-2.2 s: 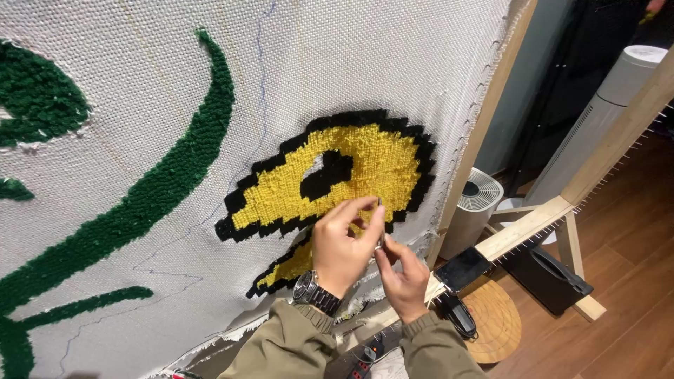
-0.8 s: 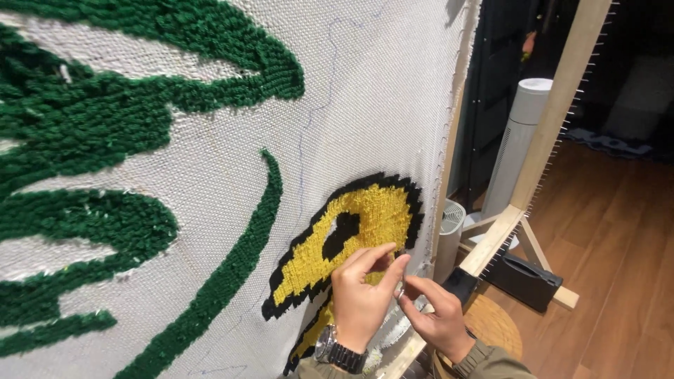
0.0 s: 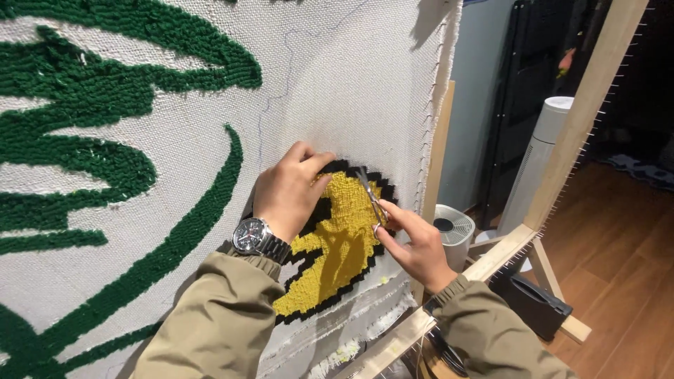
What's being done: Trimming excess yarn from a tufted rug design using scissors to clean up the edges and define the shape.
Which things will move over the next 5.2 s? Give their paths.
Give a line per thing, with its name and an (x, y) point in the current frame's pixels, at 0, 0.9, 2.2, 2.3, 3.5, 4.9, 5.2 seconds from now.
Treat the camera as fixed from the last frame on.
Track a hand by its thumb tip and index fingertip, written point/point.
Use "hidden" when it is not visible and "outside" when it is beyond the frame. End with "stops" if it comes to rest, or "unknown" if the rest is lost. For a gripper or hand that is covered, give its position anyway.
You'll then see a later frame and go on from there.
small metal scissors: (372, 196) (360, 194) (361, 193) (359, 192) (357, 188) (353, 194) (352, 194)
left hand: (330, 180)/(333, 159) (328, 176)/(326, 175) (320, 179)/(330, 152) (319, 182)/(330, 153) (314, 184)/(328, 155) (308, 188)/(328, 155) (308, 188)/(329, 155)
right hand: (378, 229)/(381, 202) (376, 214)/(370, 195) (374, 213)/(372, 194) (372, 212)/(368, 193) (371, 210)/(364, 193) (366, 212)/(360, 194) (369, 213)/(360, 197)

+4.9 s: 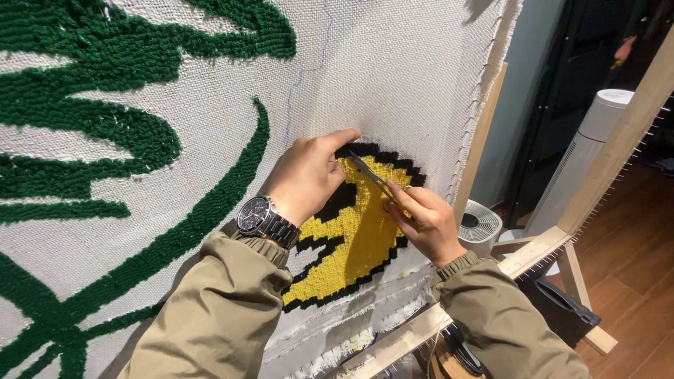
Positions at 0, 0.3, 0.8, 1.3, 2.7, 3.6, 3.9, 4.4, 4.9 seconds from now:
small metal scissors: (379, 182) (378, 182) (379, 182) (375, 186) (365, 180) (368, 183) (366, 185) (369, 184) (373, 185)
left hand: (334, 173)/(357, 139) (335, 173)/(358, 139) (334, 173)/(358, 140) (326, 177)/(352, 140) (312, 178)/(340, 139) (311, 177)/(341, 136) (312, 177)/(341, 136) (318, 178)/(341, 140) (327, 156)/(335, 148)
right hand: (392, 203)/(387, 183) (395, 204)/(386, 187) (389, 202)/(387, 183) (387, 207)/(384, 186) (383, 203)/(375, 185) (379, 205)/(375, 185) (378, 208)/(375, 186) (380, 206)/(375, 187) (383, 210)/(386, 189)

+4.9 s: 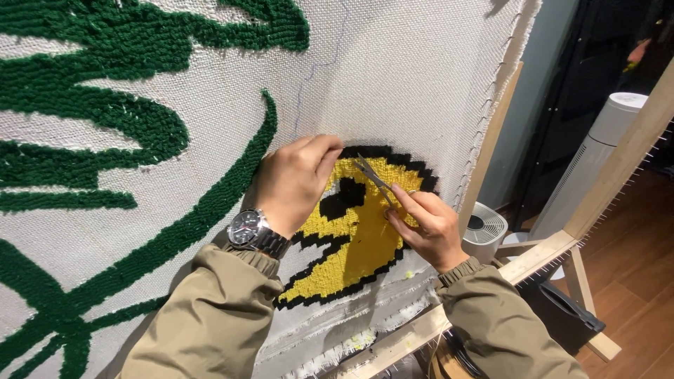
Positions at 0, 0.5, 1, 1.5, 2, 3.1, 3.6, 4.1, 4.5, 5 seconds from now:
small metal scissors: (381, 184) (385, 187) (392, 181) (390, 177) (390, 177) (401, 182) (401, 177) (407, 180) (406, 185) (412, 184)
left hand: (336, 154)/(345, 146) (345, 148)/(340, 171) (360, 162)/(365, 139) (358, 160)/(365, 135) (357, 159)/(364, 133) (362, 165)/(370, 130) stops
right hand: (390, 210)/(394, 189) (391, 211)/(394, 190) (399, 206)/(401, 185) (400, 202)/(396, 182) (399, 204)/(400, 180) (406, 212)/(414, 189) (406, 205)/(410, 184) (411, 207)/(415, 184) (411, 214)/(418, 192) (417, 212)/(418, 191)

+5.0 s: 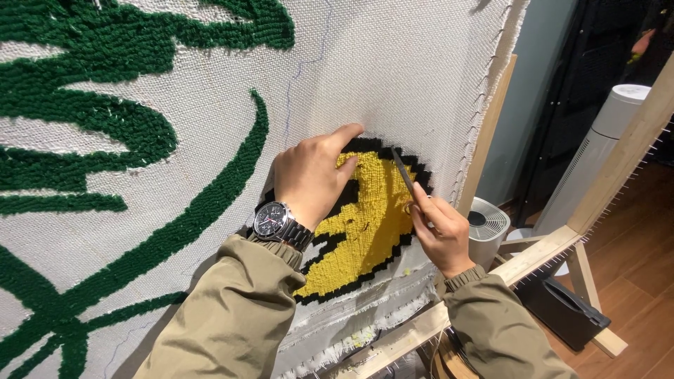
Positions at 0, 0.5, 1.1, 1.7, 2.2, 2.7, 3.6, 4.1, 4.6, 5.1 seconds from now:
left hand: (353, 164)/(359, 130) (352, 163)/(359, 129) (352, 164)/(359, 129) (351, 164)/(359, 128) (352, 164)/(361, 129) (375, 168)/(391, 147) (376, 165)/(391, 132) stops
right hand: (413, 208)/(413, 187) (402, 212)/(405, 191) (404, 211)/(411, 189) (407, 212)/(409, 191) (407, 209)/(406, 188) (414, 218)/(423, 197) (400, 216)/(404, 195) (397, 211)/(409, 188) (399, 215)/(410, 192) (409, 212)/(416, 190)

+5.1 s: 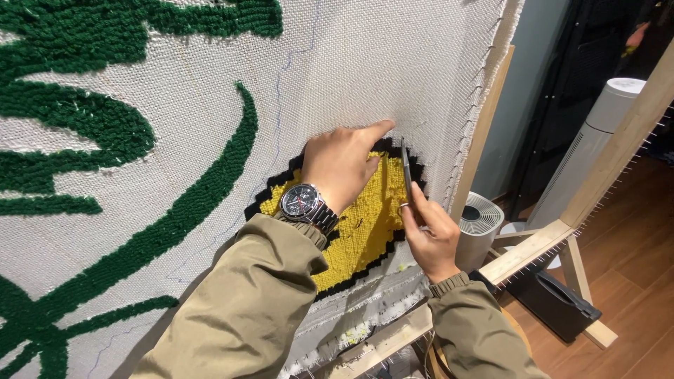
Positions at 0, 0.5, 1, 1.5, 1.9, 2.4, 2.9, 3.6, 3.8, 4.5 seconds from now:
small metal scissors: (408, 179) (401, 186) (405, 186) (400, 180) (408, 190) (407, 187) (409, 195) (409, 188) (411, 192) (411, 198)
left hand: (371, 160)/(386, 125) (371, 162)/(388, 125) (371, 164)/(387, 126) (371, 165)/(387, 127) (379, 164)/(394, 137) stops
right hand: (406, 208)/(413, 186) (398, 216)/(408, 194) (403, 216)/(409, 195) (400, 211)/(405, 190) (404, 222)/(418, 200) (404, 217)/(415, 196) (404, 225)/(420, 203) (405, 217)/(414, 197) (402, 221)/(418, 197) (404, 229)/(421, 206)

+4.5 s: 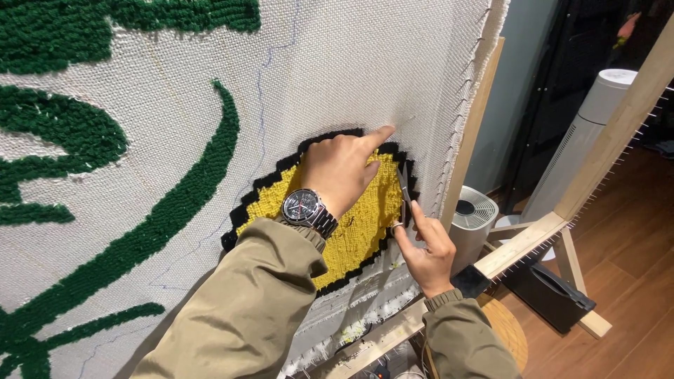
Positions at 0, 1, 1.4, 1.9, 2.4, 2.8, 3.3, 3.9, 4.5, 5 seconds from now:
small metal scissors: (405, 194) (415, 205) (424, 213) (444, 224) (440, 218) (448, 216) (451, 202) (423, 160) (415, 157) (417, 159)
left hand: (373, 165)/(387, 132) (374, 168)/(389, 133) (375, 160)/(372, 154) (387, 184)/(367, 187) (381, 164)/(372, 158) (372, 160)/(370, 158) (377, 154)/(373, 146) (375, 158)/(377, 133) stops
right hand: (399, 225)/(416, 202) (394, 228)/(414, 209) (401, 232)/(409, 222) (424, 234)/(399, 234) (429, 221)/(414, 224) (444, 222)/(418, 232) (440, 227)/(431, 194) (446, 181)/(439, 159) (447, 173)/(435, 153) (446, 178)/(436, 160)

